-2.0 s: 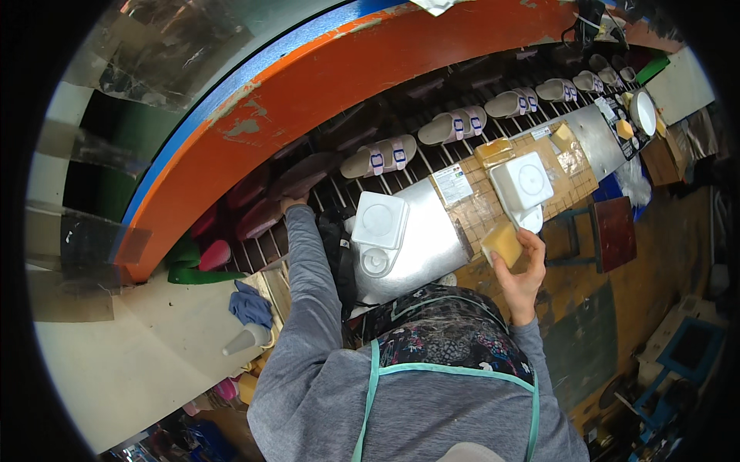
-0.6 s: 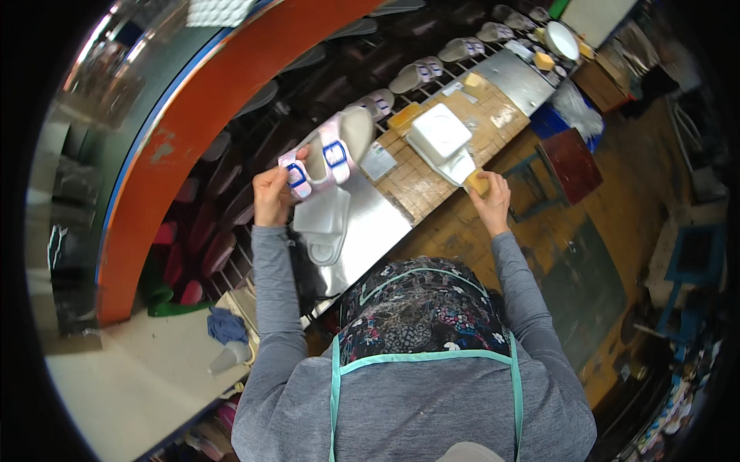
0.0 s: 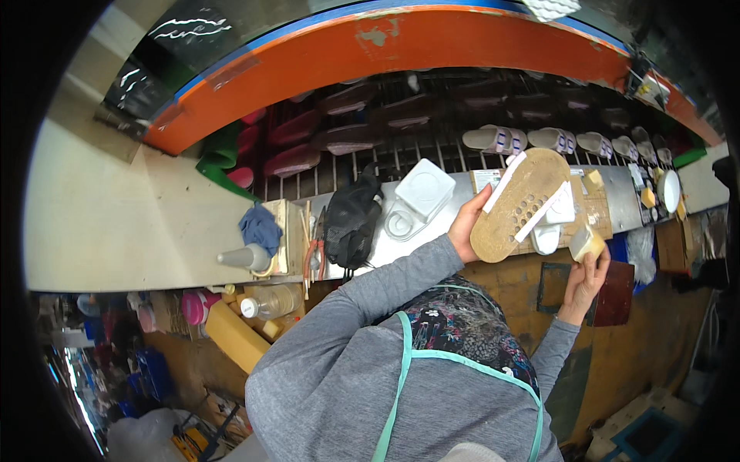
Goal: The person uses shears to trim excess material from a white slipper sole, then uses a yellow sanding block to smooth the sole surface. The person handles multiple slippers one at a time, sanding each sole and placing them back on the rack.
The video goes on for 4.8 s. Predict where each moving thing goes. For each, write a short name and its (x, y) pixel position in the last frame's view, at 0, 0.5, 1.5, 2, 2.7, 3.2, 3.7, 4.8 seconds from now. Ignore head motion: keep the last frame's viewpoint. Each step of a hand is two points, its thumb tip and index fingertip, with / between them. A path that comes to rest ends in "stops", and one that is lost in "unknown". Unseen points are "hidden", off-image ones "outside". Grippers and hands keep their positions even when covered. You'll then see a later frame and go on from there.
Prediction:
yellow sponge block: (586, 244) (521, 255) (548, 253) (546, 266) (534, 274) (543, 279) (544, 268) (545, 267)
tan-soled sandal with lilac straps: (349, 139) (349, 139) (349, 139) (349, 139) (349, 139) (349, 139) (337, 141) (333, 141)
tan-soled sandal with lilac straps: (520, 204) (522, 230) (554, 233) (577, 190) (533, 180) (474, 220) stops
left hand: (480, 184)/(514, 194) (477, 207)/(505, 213) (515, 204)/(539, 214) (529, 178)/(549, 176) (485, 160)/(519, 164) (451, 207)/(470, 215) (316, 162)/(319, 160) (308, 151)/(308, 148)
right hand: (586, 253)/(597, 243) (517, 274)/(537, 249) (539, 271)/(556, 251) (532, 278)/(564, 263) (531, 290)/(540, 269) (540, 289)/(553, 276) (542, 276)/(553, 263) (542, 275)/(554, 261)

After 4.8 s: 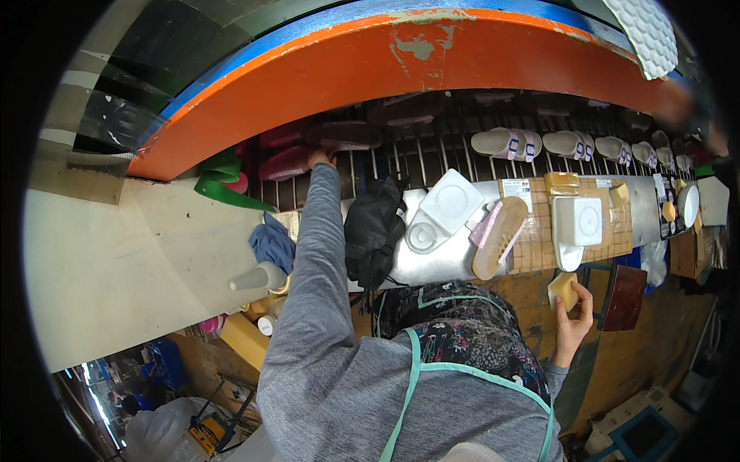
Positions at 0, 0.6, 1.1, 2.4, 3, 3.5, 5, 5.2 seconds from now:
yellow sponge block: (563, 291) (574, 289) (570, 266) (562, 339) (582, 355) (569, 346) (619, 366) (611, 339)
tan-soled sandal with lilac straps: (343, 135) (358, 162) stops
tan-soled sandal with lilac straps: (498, 237) (498, 237) (497, 234) (587, 242) (573, 245) (567, 238) (589, 268) (555, 280)
left hand: (318, 147)/(317, 143) (484, 265)/(480, 256) (482, 241)/(475, 231) (546, 236)/(582, 237) (532, 235)/(571, 241) (534, 219)/(571, 224) (551, 202)/(589, 204) (580, 226)/(591, 245)
right hand: (560, 299)/(572, 286) (572, 290)/(584, 288) (564, 268)/(576, 263) (545, 335)/(572, 345) (564, 348)/(590, 360) (552, 352)/(580, 348) (609, 374)/(629, 370) (593, 353)/(621, 351)

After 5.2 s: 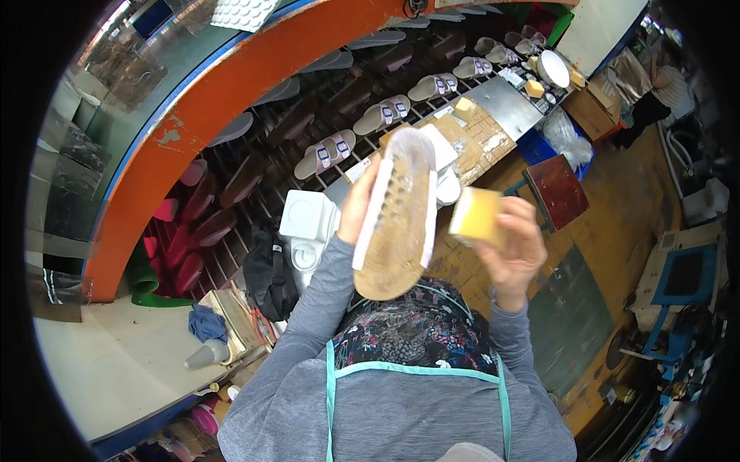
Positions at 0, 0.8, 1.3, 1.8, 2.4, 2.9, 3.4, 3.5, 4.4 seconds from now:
yellow sponge block: (478, 216) (423, 215) (412, 252) (412, 235) (393, 226) (400, 248) (395, 239) (397, 248) (420, 201)
tan-soled sandal with lilac straps: (397, 214) (407, 207) (401, 169) (368, 158) (355, 181) (327, 186) (331, 189) (327, 185) (385, 192)
left hand: (375, 156)/(407, 162) (394, 148)/(409, 167) (366, 105)/(388, 111) (317, 112)/(345, 122) (306, 139)/(337, 131) (271, 163)/(296, 137) (274, 161)/(308, 135) (276, 157)/(308, 132) (350, 143)/(373, 145)
right hand: (474, 243)/(497, 217) (429, 235)/(425, 211) (421, 268)/(415, 248) (413, 255)/(418, 228) (403, 245)/(403, 207) (385, 256)/(415, 239) (394, 258)/(413, 235) (395, 261)/(406, 235) (414, 213)/(443, 184)

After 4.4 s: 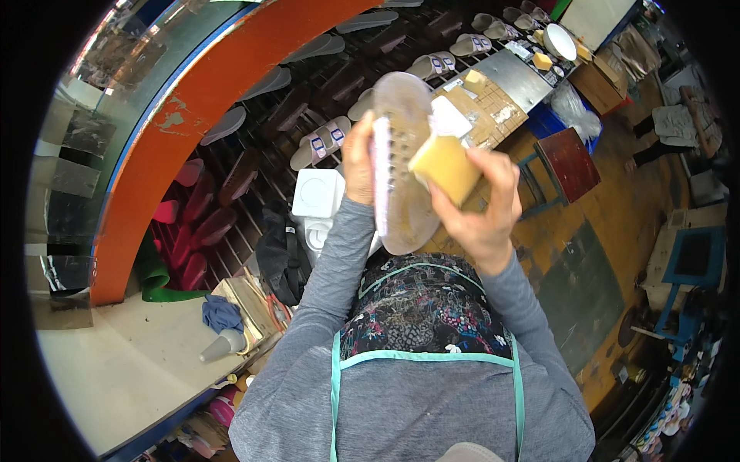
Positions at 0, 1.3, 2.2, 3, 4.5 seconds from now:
yellow sponge block: (445, 169) (394, 195) (390, 179) (431, 169) (479, 176)
tan-soled sandal with lilac straps: (404, 163) (352, 156) (334, 160) (269, 223) (245, 223)
tan-soled sandal with lilac straps: (320, 142) (320, 142) (320, 142) (320, 142) (371, 114)
left hand: (364, 114)/(388, 116) (293, 123)/(310, 119) (274, 137)/(295, 125) (236, 223)/(243, 223) (291, 175)/(333, 138)
right hand: (438, 182)/(471, 150) (406, 210)/(395, 180) (401, 192)/(391, 160) (440, 183)/(444, 147) (479, 175)/(486, 165)

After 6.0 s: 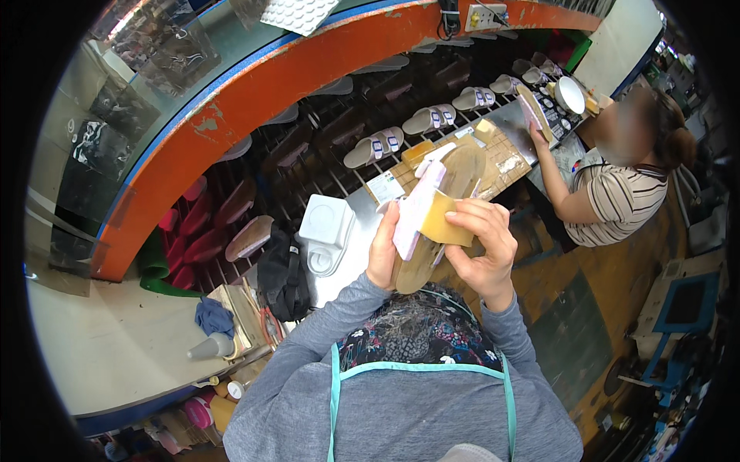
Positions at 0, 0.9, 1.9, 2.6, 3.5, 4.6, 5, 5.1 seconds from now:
yellow sponge block: (445, 219) (444, 248) (428, 219) (423, 246) (474, 211) (430, 211) (427, 231) (426, 235)
tan-soled sandal with lilac straps: (437, 214) (430, 155) (362, 162) (397, 172) (349, 206) (409, 225) (417, 201) (417, 194)
left hand: (386, 204)/(424, 198) (379, 168)/(418, 149) (321, 173)/(354, 151) (356, 167)/(387, 154) (333, 172)/(363, 168) (397, 172)/(412, 192) (399, 145)/(413, 164) (398, 138)/(413, 155)
right hand: (451, 241)/(450, 215) (444, 258)/(459, 226) (417, 233)/(434, 211) (431, 261)/(422, 243) (482, 215)/(479, 205) (438, 230)/(431, 204) (434, 250)/(426, 225) (433, 254)/(425, 230)

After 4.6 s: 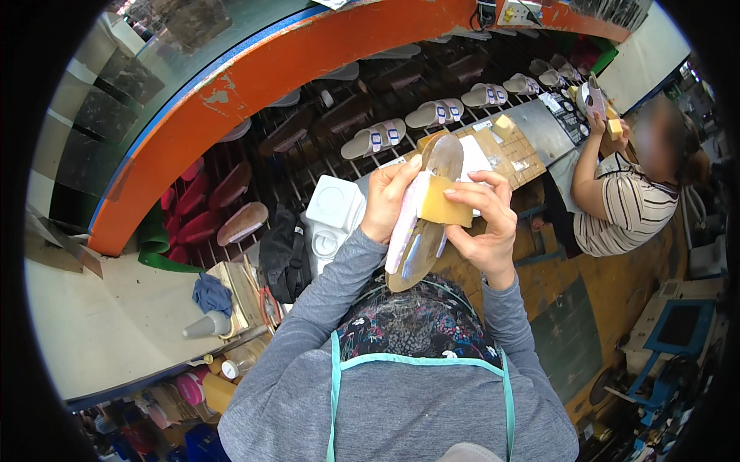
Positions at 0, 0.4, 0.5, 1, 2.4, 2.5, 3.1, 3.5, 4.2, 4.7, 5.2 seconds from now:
yellow sponge block: (445, 201) (440, 222) (438, 226) (434, 236) (394, 244) (407, 239) (435, 228) (413, 228) (363, 179) (409, 134) hidden
tan-soled sandal with lilac straps: (422, 214) (431, 190) (432, 183) (416, 148) (338, 180) (339, 185) (355, 179) (378, 166) (357, 194) (316, 178) (298, 174)
left hand: (414, 158)/(427, 181) (418, 131)/(431, 152) (418, 124)/(430, 143) (380, 96)/(403, 111) (284, 152)/(312, 131) (283, 157)/(311, 135) (313, 140)/(342, 130) (335, 120)/(360, 121) (332, 150)/(350, 161) (278, 184)/(283, 176) (279, 187)/(277, 193)
right hand: (451, 221)/(447, 195) (445, 241)/(440, 216) (443, 246)/(438, 221) (434, 254)/(441, 226) (387, 259)/(402, 242) (396, 248)/(417, 234) (420, 233)/(441, 221) (414, 243)/(416, 219) (375, 194)/(370, 169) (404, 143)/(420, 120) (456, 143)/(472, 123)

